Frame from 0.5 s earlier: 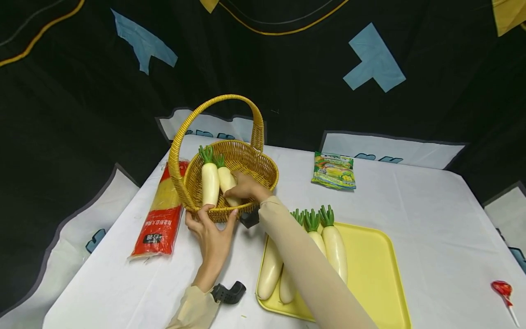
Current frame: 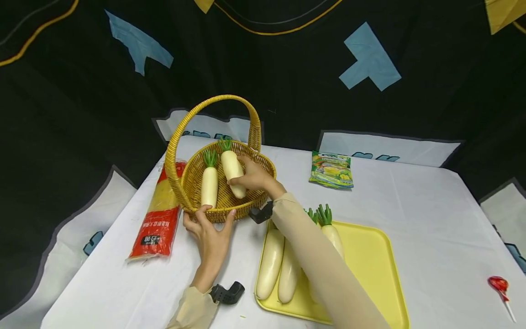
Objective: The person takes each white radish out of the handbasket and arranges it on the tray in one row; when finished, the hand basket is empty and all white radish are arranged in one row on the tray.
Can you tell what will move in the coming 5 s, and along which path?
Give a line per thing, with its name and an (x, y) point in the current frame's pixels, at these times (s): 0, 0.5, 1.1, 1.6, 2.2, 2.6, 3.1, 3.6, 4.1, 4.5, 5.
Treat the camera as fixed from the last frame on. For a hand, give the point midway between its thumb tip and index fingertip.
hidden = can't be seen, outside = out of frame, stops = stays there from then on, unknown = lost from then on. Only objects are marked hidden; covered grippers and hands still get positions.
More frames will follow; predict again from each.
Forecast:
white radish with green top: (233, 172) (282, 179) (354, 220) (365, 249) (364, 260) (363, 262) (344, 259) stops
right hand: (228, 169) (275, 175) (336, 213) (346, 239) (346, 251) (345, 252) (345, 235) (331, 190) (276, 160) (230, 159) (209, 177)

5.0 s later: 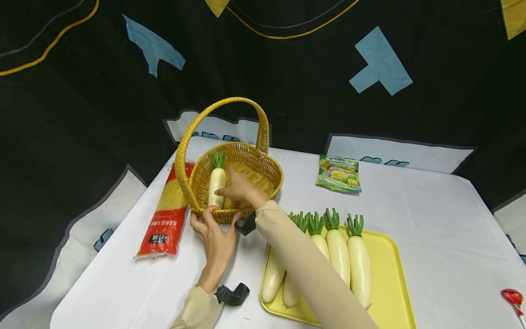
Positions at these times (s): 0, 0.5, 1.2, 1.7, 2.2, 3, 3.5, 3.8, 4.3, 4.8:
white radish with green top: (217, 187) (217, 186) (216, 187) (218, 186) (218, 186) (228, 173) (260, 173) (295, 180) (362, 225) (387, 270)
right hand: (216, 178) (212, 181) (212, 179) (214, 178) (213, 179) (224, 162) (257, 161) (290, 167) (357, 208) (378, 250)

